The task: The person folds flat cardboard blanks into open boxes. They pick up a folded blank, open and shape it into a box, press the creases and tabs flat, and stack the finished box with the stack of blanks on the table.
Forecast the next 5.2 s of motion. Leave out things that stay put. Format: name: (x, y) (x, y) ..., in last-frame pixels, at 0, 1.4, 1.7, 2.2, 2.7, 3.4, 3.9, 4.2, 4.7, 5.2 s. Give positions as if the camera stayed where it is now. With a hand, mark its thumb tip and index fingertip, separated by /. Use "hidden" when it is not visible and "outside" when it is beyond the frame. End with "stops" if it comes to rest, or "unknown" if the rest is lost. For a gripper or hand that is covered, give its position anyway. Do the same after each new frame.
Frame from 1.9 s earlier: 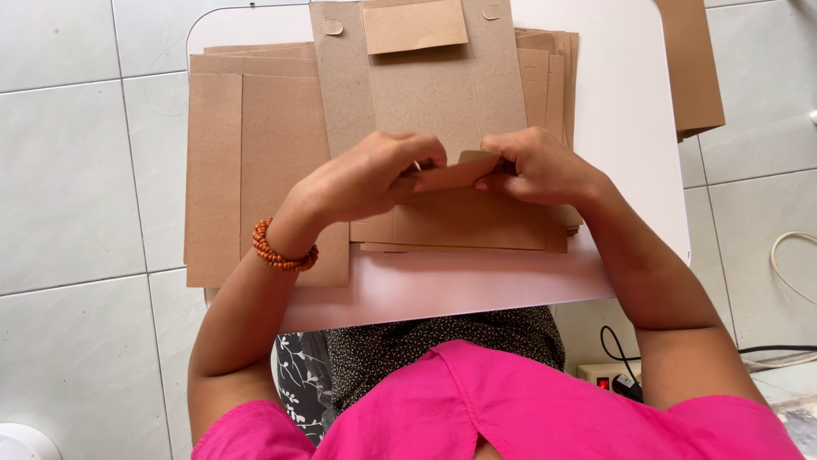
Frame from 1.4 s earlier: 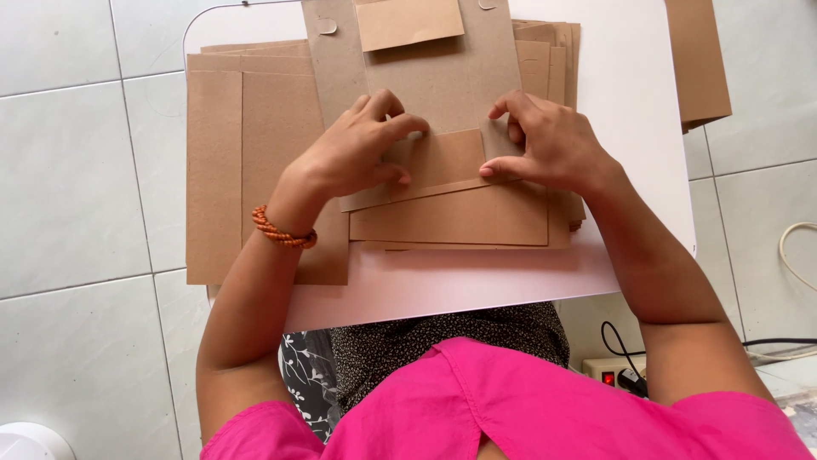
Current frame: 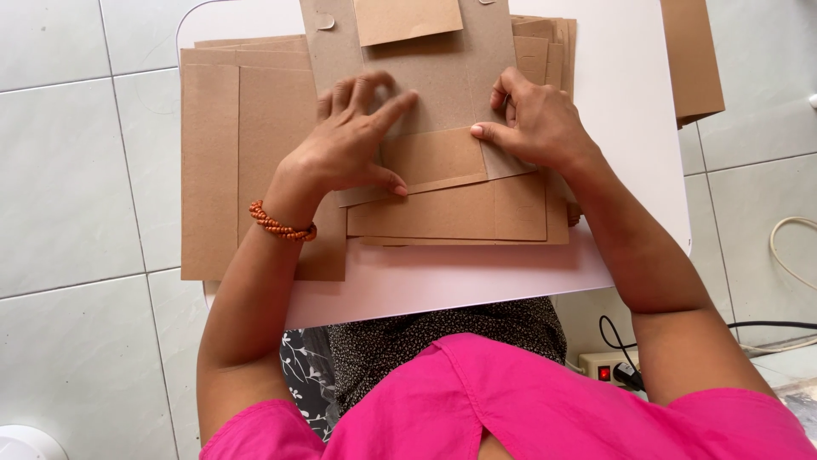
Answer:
brown cardboard box blank with tabs: (415, 87) (416, 85) (416, 86) (415, 86) (419, 85) (448, 104) (451, 143) stops
left hand: (397, 206)/(413, 96) (395, 179)/(406, 93) (387, 160)/(405, 92) (385, 131)/(409, 91) (395, 128)/(415, 87) (468, 207)/(493, 168) (384, 190)/(397, 212) (382, 199)/(397, 213) (382, 186)/(406, 201) (382, 184)/(410, 200)
right hand: (474, 133)/(498, 107) (473, 127)/(496, 106) (472, 129)/(496, 108) (471, 166)/(491, 111) (470, 127)/(497, 101) (527, 88)/(540, 87) (508, 141)/(518, 36) (483, 123)/(517, 13) (511, 108)/(521, 6) (515, 120)/(525, 7)

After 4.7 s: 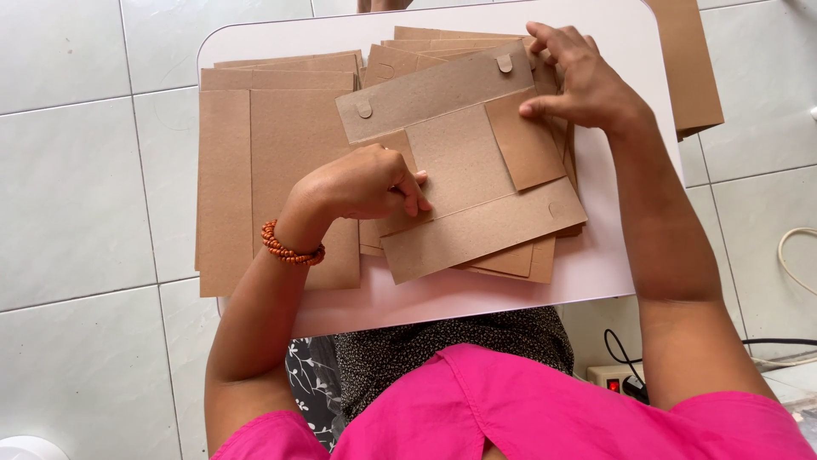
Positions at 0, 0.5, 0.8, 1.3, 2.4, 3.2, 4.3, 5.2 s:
brown cardboard box blank with tabs: (461, 158) (461, 160) (455, 127) (456, 110) (454, 95) (448, 98) (467, 91) (464, 91)
left hand: (392, 198)/(415, 213) (391, 196)/(419, 212) (414, 155)/(425, 161) (418, 199)/(434, 139) (436, 165)/(470, 142) (537, 216)/(544, 148) (491, 250)/(460, 160) (530, 235)/(505, 144)
right hand: (517, 122)/(527, 24) (522, 134)/(532, 26) (524, 75)/(537, 35) (541, 88)/(545, 78) (509, 125)/(541, 86) (513, 127)/(536, 86) (507, 137)/(544, 72) (508, 138)/(537, 71)

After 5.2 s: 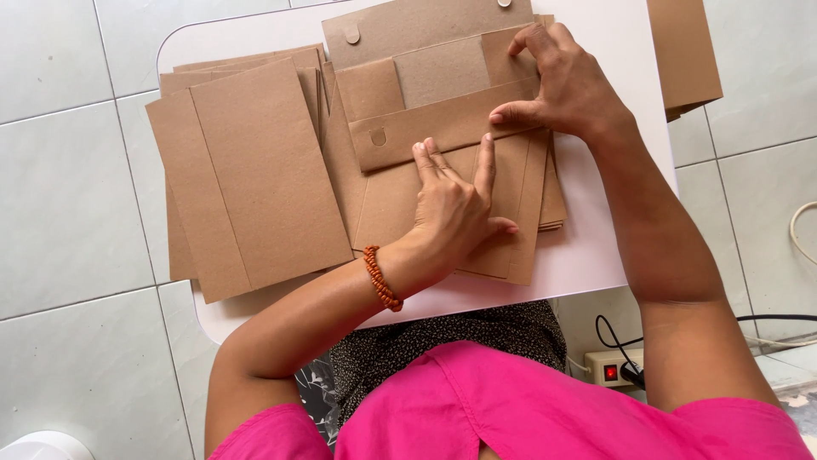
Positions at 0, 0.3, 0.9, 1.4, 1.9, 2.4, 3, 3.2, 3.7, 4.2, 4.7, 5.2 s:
brown cardboard box blank with tabs: (442, 82) (440, 82) (441, 86) (441, 76) (438, 73) (428, 79) (371, 77) (354, 84) (423, 138) (426, 142) (431, 139) (427, 124)
left hand: (517, 228)/(486, 135) (542, 225)/(532, 132) (591, 203)/(573, 144) (508, 208)/(473, 118) (437, 220)/(383, 145) (405, 162)/(350, 98) (368, 127)/(346, 90) (452, 183)/(424, 140) (384, 224)/(422, 178) (365, 213)/(390, 149) (404, 208)/(395, 123) (390, 137)/(359, 130)
right hand: (490, 128)/(517, 57) (490, 128)/(514, 50) (489, 122)/(517, 56) (490, 120)/(517, 55) (489, 123)/(515, 52) (482, 123)/(504, 56) (502, 68)/(532, 26) (510, 71)/(508, 56) (482, 128)/(466, 99) (485, 115)/(465, 101) (474, 131)/(466, 97) (494, 123)/(484, 83)

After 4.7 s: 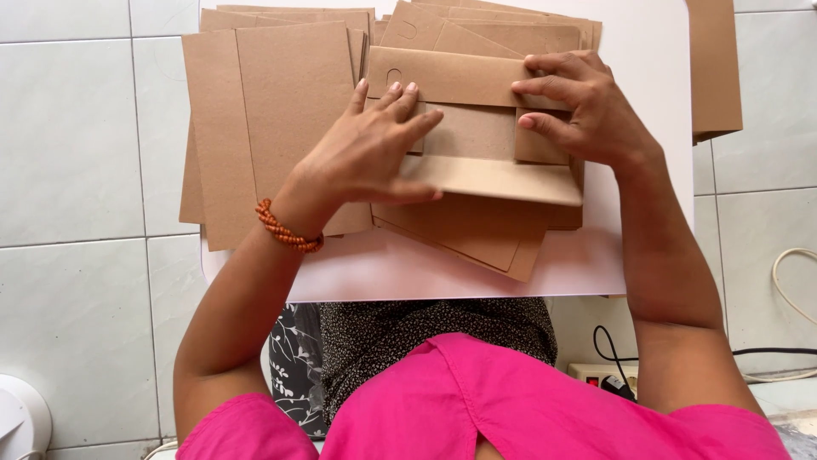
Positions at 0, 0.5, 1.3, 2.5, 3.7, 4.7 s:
brown cardboard box blank with tabs: (475, 128) (475, 112) (469, 109) (478, 108) (486, 108) (489, 112)
left hand: (438, 193)/(442, 106) (436, 119)/(406, 107) (426, 135)/(445, 84) (572, 248)/(575, 154) (516, 186)/(500, 82) (418, 166)/(434, 71)
right hand: (519, 127)/(516, 92) (542, 120)/(539, 79) (501, 144)/(537, 75) (515, 128)/(510, 71) (525, 129)/(521, 78) (525, 133)/(519, 85)

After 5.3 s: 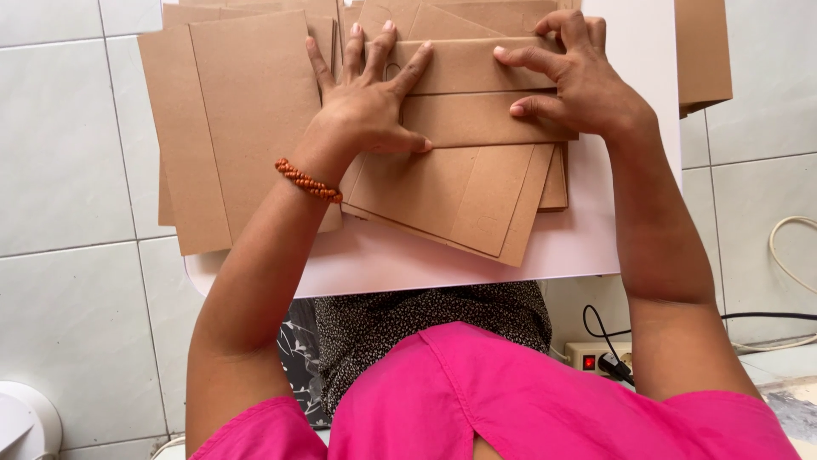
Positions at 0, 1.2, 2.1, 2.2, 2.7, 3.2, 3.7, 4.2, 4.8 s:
left hand: (429, 145)/(427, 45) (494, 130)/(440, 32) (575, 117)/(572, 41) (580, 115)/(572, 40) (535, 75)/outside (521, 72)/outside (485, 74)/outside (426, 91)/(379, 25) (396, 158)/(371, 37)
right hand: (511, 114)/(504, 60) (562, 143)/(576, 18) (577, 152)/(577, 33) (577, 152)/(578, 32) (557, 31)/(600, 42) (547, 34)/(588, 44) (543, 38)/(583, 46) (541, 40)/(582, 48) (539, 40)/(577, 49)

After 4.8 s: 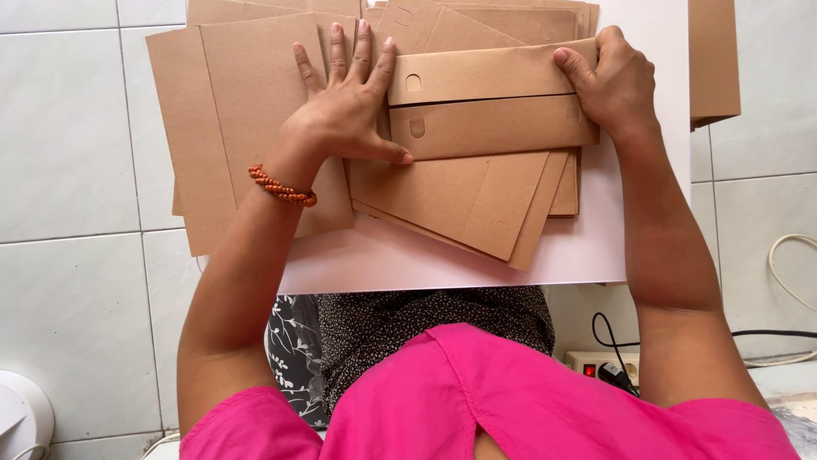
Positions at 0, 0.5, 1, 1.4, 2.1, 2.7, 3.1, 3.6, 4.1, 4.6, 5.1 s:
brown cardboard box blank with tabs: (493, 100) (491, 101) (495, 103) (494, 99) (493, 104) (483, 92) (459, 89) (464, 110) (453, 117) stops
left hand: (410, 160)/(390, 40) (444, 156)/(417, 25) (484, 156)/(479, 30) (525, 126)/(487, 29) (591, 128)/(557, 51) (532, 165)/(566, 80) (416, 119)/(436, 103) (425, 80)/outside (470, 121)/(450, 48) stops
right hand: (555, 48)/(591, 59) (555, 52)/(593, 58) (555, 51)/(594, 57) (558, 49)/(598, 58) (562, 46)/(595, 54) (583, 70)/(602, 80) (551, 92)/(569, 74) (500, 135)/(486, 102) (488, 107)/(485, 63) (485, 68)/(487, 1) (495, 124)/(492, 9)

